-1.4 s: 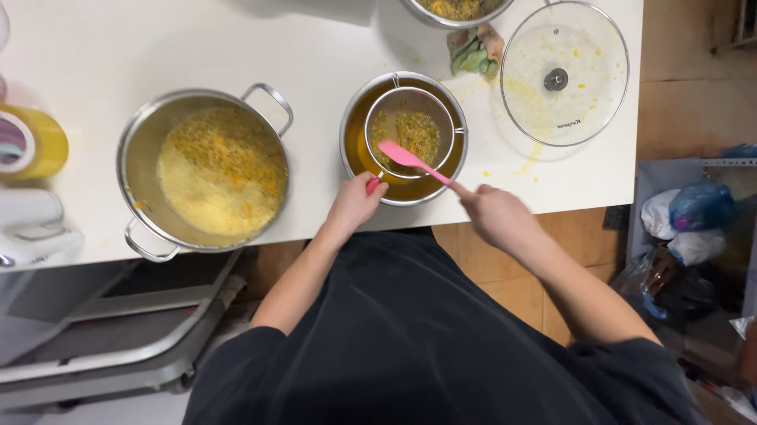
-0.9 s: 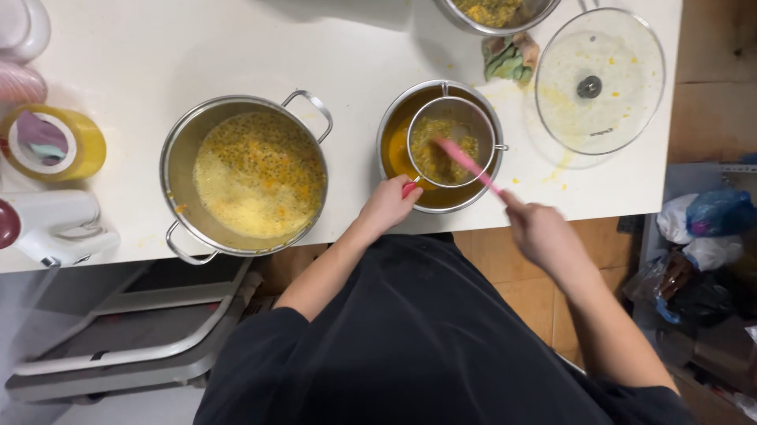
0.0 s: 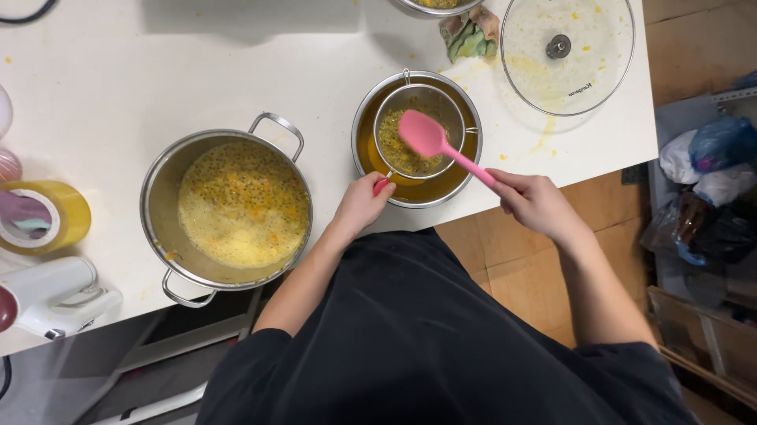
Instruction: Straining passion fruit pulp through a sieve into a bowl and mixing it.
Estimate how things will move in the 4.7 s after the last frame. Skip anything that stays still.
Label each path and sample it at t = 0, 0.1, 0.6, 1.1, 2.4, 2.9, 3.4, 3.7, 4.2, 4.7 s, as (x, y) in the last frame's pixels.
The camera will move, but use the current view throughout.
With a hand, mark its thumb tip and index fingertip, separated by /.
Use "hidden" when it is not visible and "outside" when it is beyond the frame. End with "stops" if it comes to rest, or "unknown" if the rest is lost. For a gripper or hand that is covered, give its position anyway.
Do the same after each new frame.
pink silicone spatula: (454, 155) (442, 161) (464, 127) (450, 148) (455, 136) (449, 160) (434, 143) (441, 149) (452, 122) (433, 156)
right hand: (492, 186)/(481, 172) (486, 178)/(474, 168) (505, 167)/(492, 148) (493, 182)/(480, 163) (506, 179)/(482, 151) (486, 194)/(474, 168) (477, 181)/(467, 158) (491, 175)/(479, 159) (499, 169)/(478, 144) (482, 173)/(469, 158)

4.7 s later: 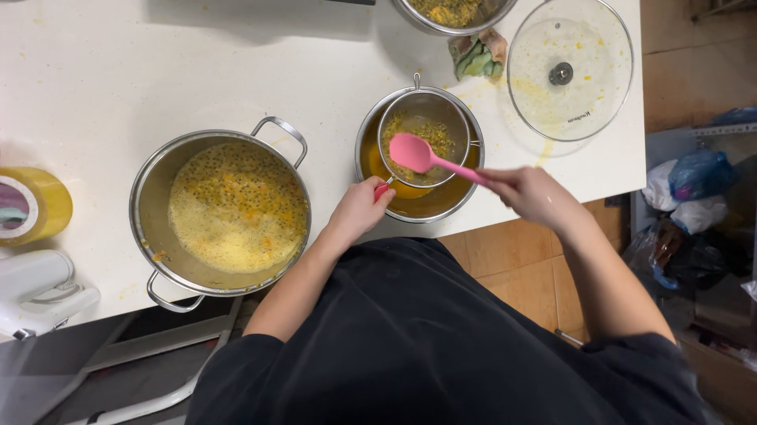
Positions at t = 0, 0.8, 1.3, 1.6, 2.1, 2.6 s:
pink silicone spatula: (444, 164) (453, 154) (461, 125) (437, 168) (453, 174) (449, 136)
right hand: (492, 184)/(479, 168) (496, 191)/(488, 175) (502, 162)/(496, 145) (488, 194)/(471, 173) (477, 188)/(468, 181) (485, 186)/(475, 162)

